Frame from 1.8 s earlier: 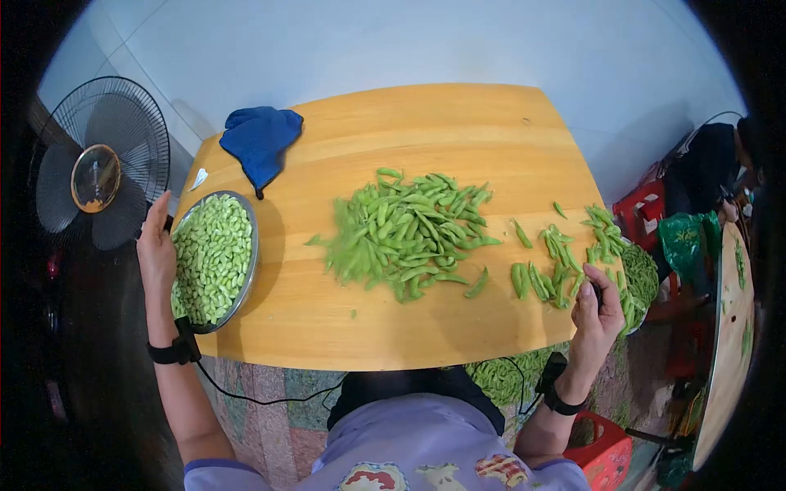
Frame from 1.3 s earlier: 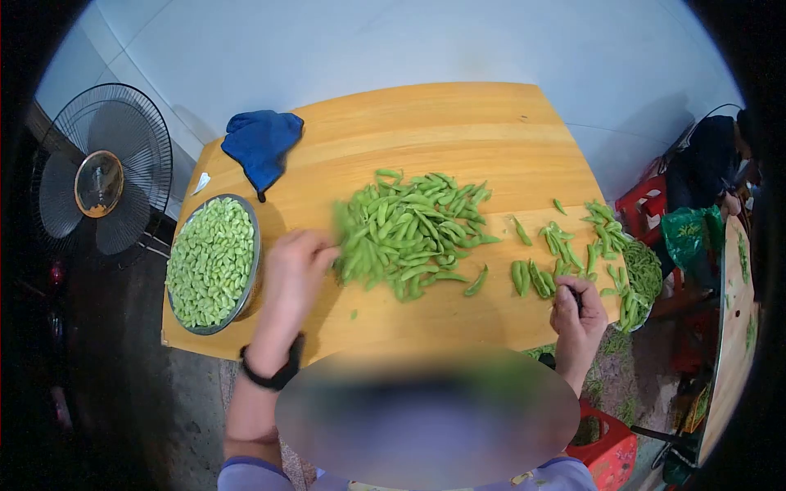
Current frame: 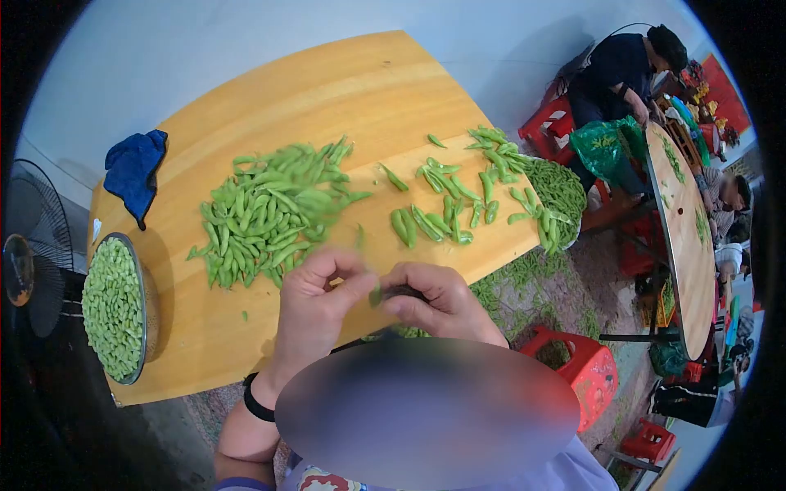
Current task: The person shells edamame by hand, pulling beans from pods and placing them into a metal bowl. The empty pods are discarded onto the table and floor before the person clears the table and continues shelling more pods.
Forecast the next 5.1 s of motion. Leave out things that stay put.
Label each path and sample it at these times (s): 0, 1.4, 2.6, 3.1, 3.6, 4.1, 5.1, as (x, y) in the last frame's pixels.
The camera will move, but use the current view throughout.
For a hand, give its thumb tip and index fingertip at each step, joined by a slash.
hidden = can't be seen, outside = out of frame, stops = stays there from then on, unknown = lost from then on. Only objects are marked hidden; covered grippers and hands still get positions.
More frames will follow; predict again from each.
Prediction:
small black shelling blade: (403, 292) (406, 291) (447, 268) (401, 278) (414, 288) (427, 299) (421, 286)
green edamame pod: (375, 296) (384, 265) hidden hidden hidden hidden hidden
green edamame pod: hidden hidden (191, 225) (367, 274) (382, 289) (395, 295) (388, 276)
left hand: (370, 280)/(365, 278) (374, 269)/(383, 256) (194, 231)/(188, 230) (342, 245)/(339, 249) (386, 263)/(379, 264) (390, 268)/(383, 275) (387, 262)/(393, 267)
right hand: (388, 309)/(383, 292) (387, 286)/(391, 276) (432, 270)/(430, 262) (386, 290)/(381, 272) (395, 303)/(393, 290) (405, 316)/(395, 307) (399, 295)/(402, 283)

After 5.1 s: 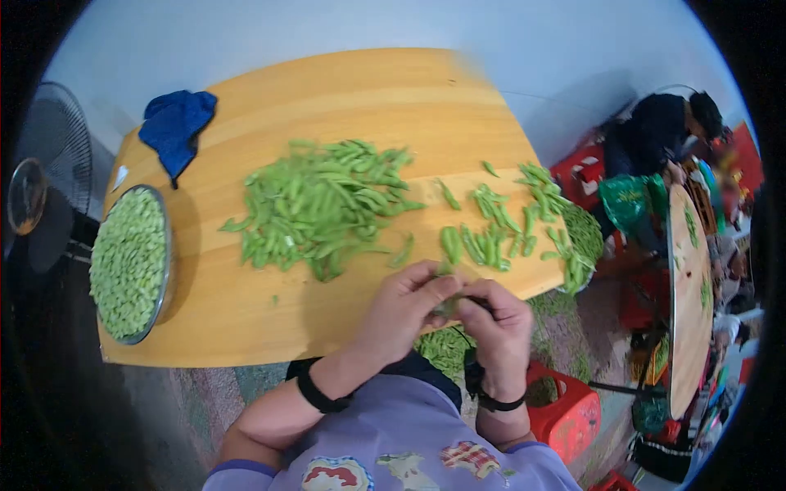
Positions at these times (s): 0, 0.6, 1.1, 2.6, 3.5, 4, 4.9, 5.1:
small black shelling blade: (478, 303) (435, 308) (454, 303) (409, 302) (449, 324) (456, 331) (487, 311) (478, 313)
green edamame pod: (447, 288) (434, 281) (445, 271) hidden hidden hidden hidden hidden
green edamame pod: hidden hidden hidden (395, 277) (424, 313) (434, 322) (459, 298) (456, 286)
left hand: (449, 275)/(451, 281) (429, 274)/(436, 272) (435, 281)/(444, 275) (386, 277)/(387, 282) (431, 300)/(431, 298) (437, 306)/(441, 306) (451, 293)/(454, 298) (449, 290)/(455, 293)
right hand: (456, 308)/(460, 298) (436, 304)/(439, 286) (447, 301)/(453, 288) (391, 314)/(404, 302) (438, 334)/(430, 326) (445, 339)/(443, 330) (471, 315)/(465, 317) (461, 313)/(464, 305)

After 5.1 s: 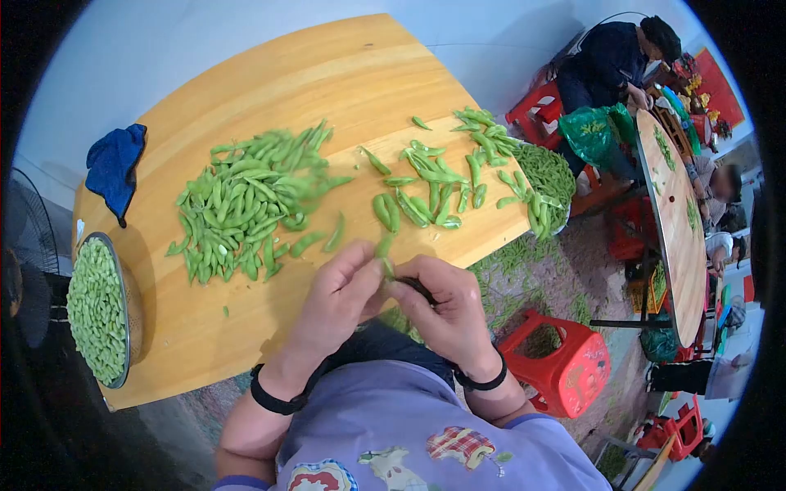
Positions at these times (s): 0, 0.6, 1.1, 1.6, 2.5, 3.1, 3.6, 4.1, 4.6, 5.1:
small black shelling blade: (415, 286) (427, 282) (423, 287) (410, 268) (387, 275) (398, 256) hidden hidden hidden (264, 319)
green edamame pod: (384, 260) (392, 263) (389, 261) (384, 241) (361, 255) (361, 234) (365, 264) (287, 268) (218, 270) (234, 307)
left hand: (379, 266)/(387, 268) (379, 281)/(402, 288) (381, 273)/(397, 295) (374, 255)/(385, 273) (359, 270)/(373, 257) (366, 255)/(373, 262) (375, 283)/(377, 270) (363, 307)/(364, 295) (222, 286)/(230, 299) (232, 323)/(241, 331)
right hand: (394, 290)/(397, 280) (403, 290)/(402, 280) (402, 290)/(401, 274) (403, 272)/(403, 259) (376, 276)/(372, 256) (378, 258)/(376, 252) (393, 291)/(390, 277) (393, 315)/(398, 299) (226, 272)/(233, 274) (248, 328)/(245, 315)

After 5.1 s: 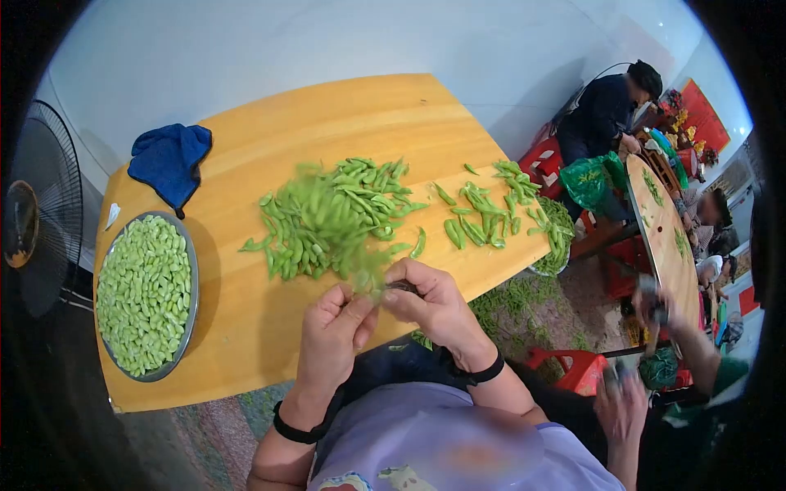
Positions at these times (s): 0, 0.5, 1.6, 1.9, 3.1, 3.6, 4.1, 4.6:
small black shelling blade: (402, 287) (393, 288) (370, 301) (377, 281) (414, 288) (428, 319) (446, 284) (446, 278)
green edamame pod: (368, 280) (364, 273) (343, 315) (332, 272) (388, 274) (395, 299) (420, 281) (421, 275)
left hand: (363, 295)/(369, 303) (363, 288)/(374, 292) (329, 296)/(328, 305) (311, 275)/(318, 280) (379, 294)/(363, 293) (406, 316)/(390, 316) (385, 284)/(390, 287) (404, 286)/(412, 294)
right hand: (385, 295)/(379, 287) (377, 293)/(378, 281) (360, 314)/(357, 308) (366, 292)/(354, 272) (393, 295)/(395, 286) (415, 328)/(414, 312) (429, 297)/(428, 292) (434, 286)/(432, 284)

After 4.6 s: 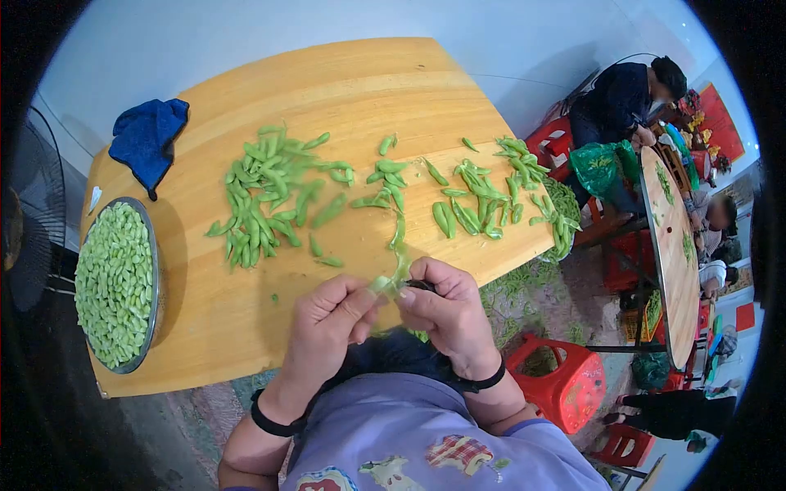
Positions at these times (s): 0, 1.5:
small black shelling blade: (419, 286) (444, 325)
green edamame pod: (389, 280) (421, 359)
left hand: (367, 292)/(378, 300) (399, 347)/(403, 343)
right hand: (403, 296)/(402, 292) (432, 350)/(421, 347)

